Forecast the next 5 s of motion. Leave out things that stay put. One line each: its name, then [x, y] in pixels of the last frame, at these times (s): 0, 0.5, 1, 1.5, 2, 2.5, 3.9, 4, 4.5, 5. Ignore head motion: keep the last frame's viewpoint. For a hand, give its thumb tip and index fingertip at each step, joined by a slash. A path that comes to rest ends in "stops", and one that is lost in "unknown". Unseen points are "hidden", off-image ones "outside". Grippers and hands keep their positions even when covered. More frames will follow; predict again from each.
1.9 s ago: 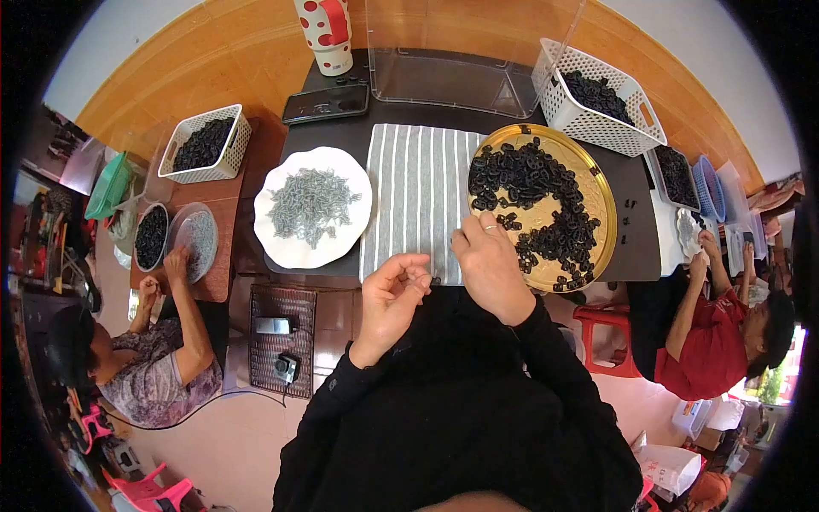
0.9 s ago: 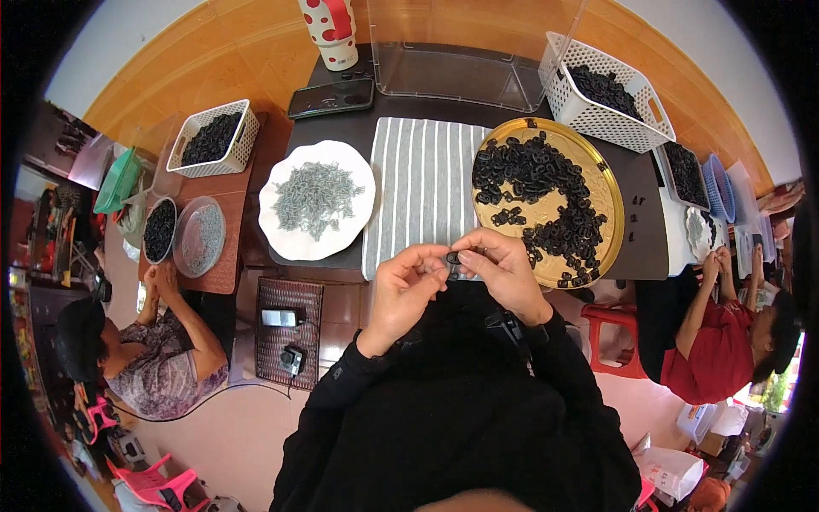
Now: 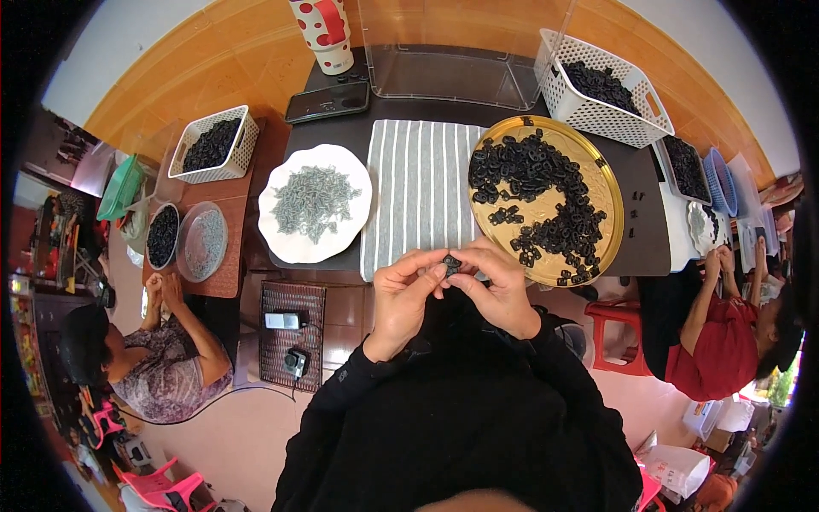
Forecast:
left hand: [443, 270]/[448, 251] [446, 272]/[452, 252] [448, 275]/[452, 253] [444, 275]/[449, 255] [447, 279]/[451, 261] [448, 275]/[452, 254] [451, 270]/[453, 245] [447, 273]/[450, 252] [459, 275]/[464, 259] [495, 272]/[503, 252]
right hand: [454, 278]/[451, 253] [460, 273]/[460, 252] [460, 275]/[462, 252] [463, 272]/[457, 257] [464, 272]/[459, 265] [458, 279]/[461, 260] [625, 128]/[620, 119] [589, 189]/[586, 181] [554, 237]/[554, 229] [541, 248]/[533, 241]

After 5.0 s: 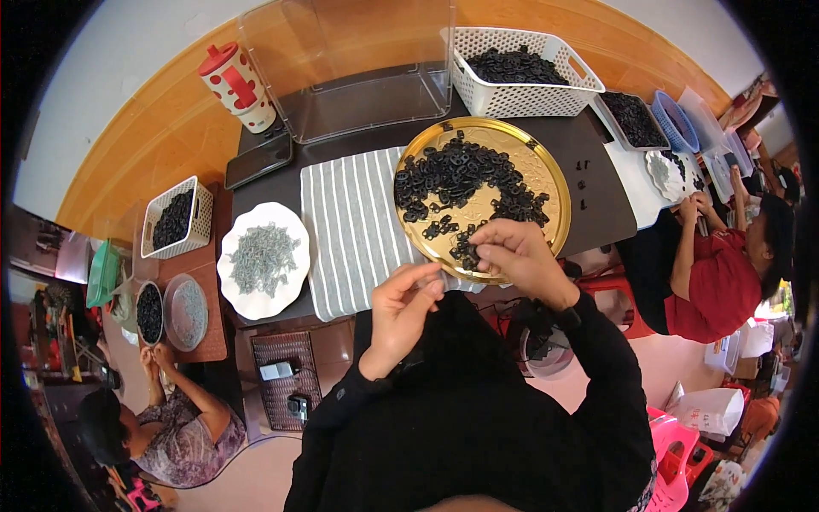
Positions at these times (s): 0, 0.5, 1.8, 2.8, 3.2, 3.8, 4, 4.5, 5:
black oval plastic clip piece: [471, 239] [440, 270] [398, 262] stops
left hand: [438, 285]/[441, 265] [439, 275]/[443, 256] [394, 265]/[396, 250] [379, 277]/[381, 265] [377, 285]/[376, 272] [404, 288]/[402, 274] [454, 278]/[455, 264] [456, 266]/[452, 272] [381, 254]/[381, 249]
right hand: [481, 249]/[471, 245] [476, 253]/[472, 247] [486, 258]/[490, 249] [482, 271]/[487, 266] [491, 261]/[493, 259] [490, 268]/[483, 258] [481, 271]/[478, 257] [477, 272]/[473, 264] [483, 271]/[471, 257]

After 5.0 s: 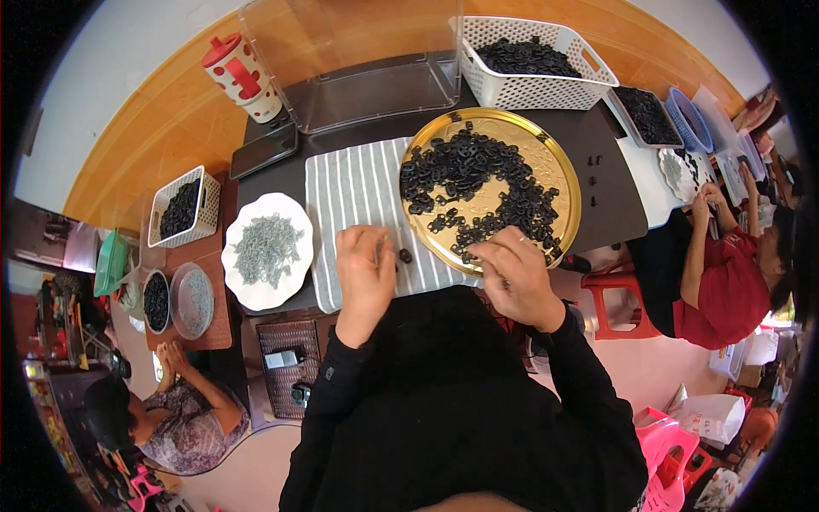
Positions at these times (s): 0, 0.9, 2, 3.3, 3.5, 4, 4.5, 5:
black oval plastic clip piece: [406, 256] [406, 256] [406, 256] [401, 259] [397, 265] [395, 274] stops
small black plastic clip base: [393, 266] [393, 266] [412, 285] [390, 285] [391, 286] [400, 288] stops
left hand: [386, 246]/[386, 241] [379, 265]/[377, 251] [405, 289]/[406, 271] [382, 290]/[376, 267] [384, 291]/[378, 268] [392, 293]/[388, 267] stops
right hand: [490, 267]/[478, 253] [488, 255]/[486, 251] [421, 277]/[413, 272] [416, 270]/[410, 261] [409, 267]/[403, 262] [407, 271]/[399, 266] [407, 277]/[397, 273] [406, 287]/[395, 274]

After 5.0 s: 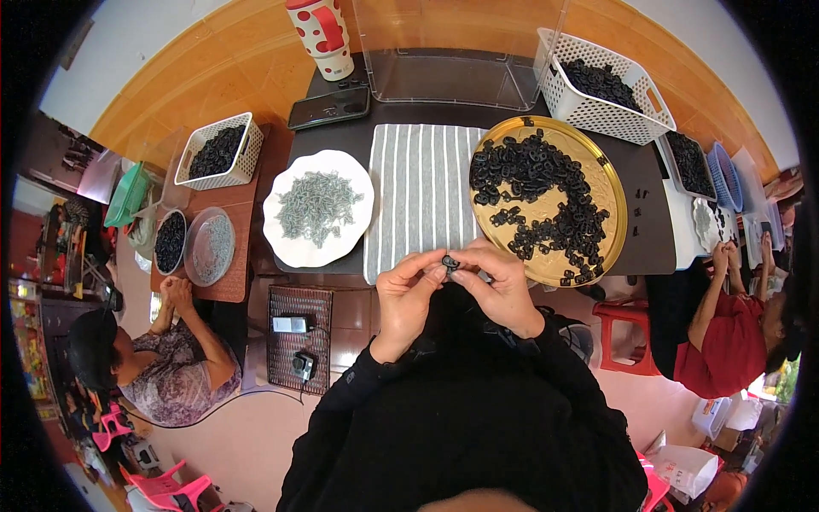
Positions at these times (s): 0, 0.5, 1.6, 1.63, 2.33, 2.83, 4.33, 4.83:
black oval plastic clip piece: [449, 261] [455, 263] [468, 276] [475, 277] hidden hidden hidden hidden
small black plastic clip base: [450, 268] [456, 268] [468, 280] [475, 281] hidden hidden hidden hidden
black oval plastic clip piece: hidden hidden hidden hidden hidden hidden [482, 263] [449, 233]
left hand: [444, 271]/[444, 250] [450, 273]/[451, 253] [460, 285]/[460, 259] [461, 286]/[461, 257] [452, 279]/[454, 260] [455, 280]/[458, 262] [476, 271]/[486, 254] [441, 241]/[446, 227]
right hand: [458, 273]/[452, 257] [460, 275]/[458, 256] [478, 285]/[474, 268] [482, 286]/[476, 268] [536, 193]/[530, 173] [542, 223]/[537, 202] [489, 271]/[492, 263] [555, 255]/[552, 250]

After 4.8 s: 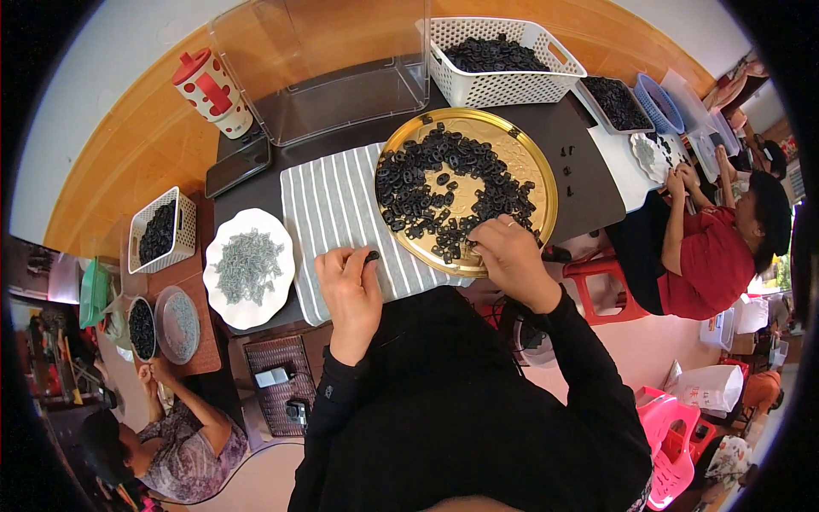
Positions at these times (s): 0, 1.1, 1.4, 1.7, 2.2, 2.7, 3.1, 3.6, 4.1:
small black plastic clip base: hidden hidden hidden hidden hidden hidden hidden [494, 244] [443, 275]
left hand: [369, 266]/[369, 251] [445, 265]/[448, 257] [450, 279]/[453, 264] [443, 275]/[446, 270] [445, 272]/[453, 264] [444, 276]/[449, 264] [466, 278]/[479, 258] [466, 256]/[469, 250] [433, 278]/[427, 264]
right hand: [486, 244]/[481, 240] [484, 243]/[477, 231] [499, 245]/[496, 236] [496, 251]/[495, 241] [495, 254]/[493, 245] [493, 255]/[492, 246] [499, 250]/[498, 243] [500, 248]/[501, 241] [452, 272]/[444, 266]

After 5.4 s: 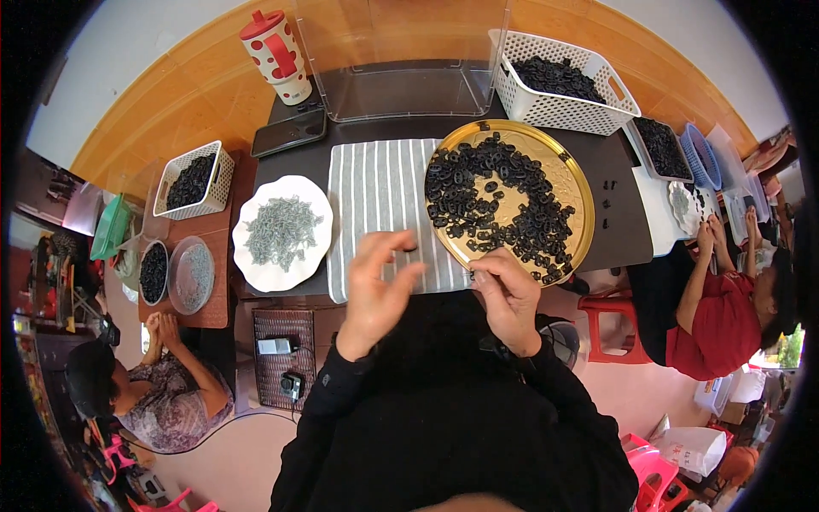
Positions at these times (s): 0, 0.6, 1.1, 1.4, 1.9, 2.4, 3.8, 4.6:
black oval plastic clip piece: hidden [412, 252] [409, 256] [413, 257] [417, 260] [418, 266] [422, 270] [425, 281]
small black plastic clip base: [472, 274] [457, 273] [425, 272] [422, 272] [421, 272] [420, 276] [425, 278] [427, 287]
left hand: [419, 267]/[413, 233] [409, 258]/[409, 247] [397, 258]/[405, 248] [398, 258]/[407, 243] [404, 262]/[412, 251] [407, 270]/[411, 256] [419, 286]/[419, 262] [419, 295]/[423, 271]
right hand: [479, 273]/[473, 264] [460, 273]/[456, 262] [431, 277]/[429, 263] [427, 276]/[423, 264] [426, 275]/[424, 265] [426, 277]/[429, 271] [433, 281]/[433, 275] [432, 291]/[436, 288]

